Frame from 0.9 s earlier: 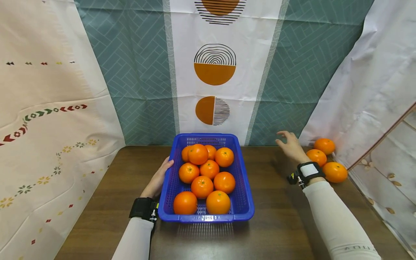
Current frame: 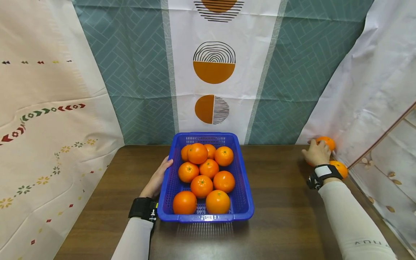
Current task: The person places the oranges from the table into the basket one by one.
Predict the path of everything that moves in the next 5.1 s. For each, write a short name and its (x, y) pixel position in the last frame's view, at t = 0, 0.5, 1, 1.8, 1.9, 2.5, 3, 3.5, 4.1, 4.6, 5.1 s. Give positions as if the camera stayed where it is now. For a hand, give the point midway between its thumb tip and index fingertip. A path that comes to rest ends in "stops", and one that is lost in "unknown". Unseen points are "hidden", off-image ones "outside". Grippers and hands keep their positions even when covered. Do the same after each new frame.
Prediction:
orange: (315, 157) (314, 157) (313, 156) (306, 154) (305, 154) (296, 146) (281, 139) (269, 136) (248, 133) (228, 137) (215, 145)
right hand: (306, 147) (307, 150) (305, 153) (296, 153) (296, 153) (288, 142) (275, 132) (262, 129) (240, 126) (219, 131) (204, 141)

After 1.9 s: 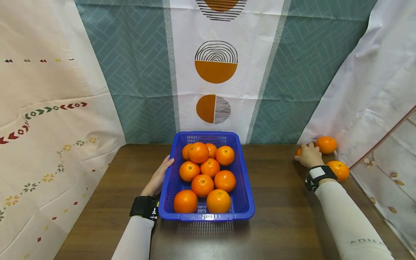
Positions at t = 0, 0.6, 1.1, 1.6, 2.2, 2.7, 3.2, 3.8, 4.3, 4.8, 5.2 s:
orange: (307, 154) (298, 146) (283, 139) (270, 136) (249, 132) (229, 137) (216, 145) (199, 168) (191, 176) (185, 178) (184, 178)
right hand: (297, 153) (289, 142) (276, 132) (263, 128) (241, 125) (220, 131) (205, 141) (188, 168) (180, 179) (175, 179) (175, 178)

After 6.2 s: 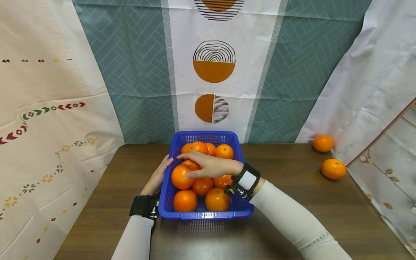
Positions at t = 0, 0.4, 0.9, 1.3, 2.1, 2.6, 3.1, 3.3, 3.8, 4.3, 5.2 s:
right hand: (180, 166) (197, 150) (217, 136) (236, 130) (277, 122) (309, 125) (334, 135) (336, 140) (330, 152) (328, 157) (322, 161)

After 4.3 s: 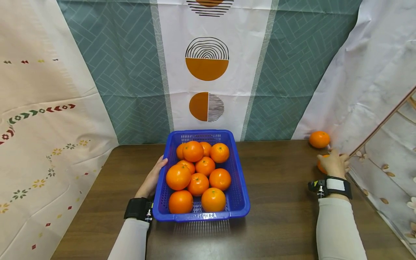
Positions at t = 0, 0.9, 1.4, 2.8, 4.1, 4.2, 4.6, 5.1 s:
orange: (329, 165) (329, 163) (327, 163) (304, 150) (272, 134) (267, 134) (253, 134) (234, 140)
right hand: (324, 154) (318, 158) (319, 159) (297, 141) (264, 125) (260, 125) (245, 126) (224, 134)

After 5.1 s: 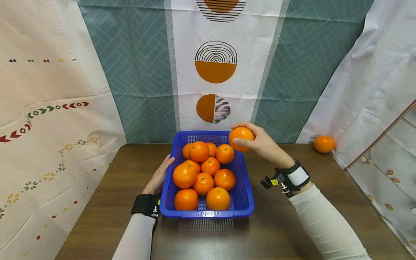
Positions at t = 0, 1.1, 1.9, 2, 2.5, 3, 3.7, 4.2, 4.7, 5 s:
orange: (242, 139) (207, 173) (204, 183) (204, 185) (202, 194) stops
right hand: (231, 135) (195, 174) (192, 186) (192, 188) (192, 198) (192, 199) (197, 182) (218, 155) (230, 147) (245, 137)

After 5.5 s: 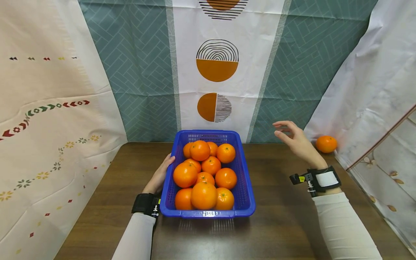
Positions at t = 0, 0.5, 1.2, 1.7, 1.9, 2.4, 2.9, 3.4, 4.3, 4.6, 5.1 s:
orange: (326, 144) (326, 144) (326, 144) (326, 144) (326, 144) (326, 144) (326, 144) (322, 141) (323, 144) (323, 144) (318, 138)
right hand: (273, 129) (293, 127) (313, 128) (319, 130) (321, 132) (323, 134) (322, 135) (320, 138) (317, 146) (317, 146) (310, 138)

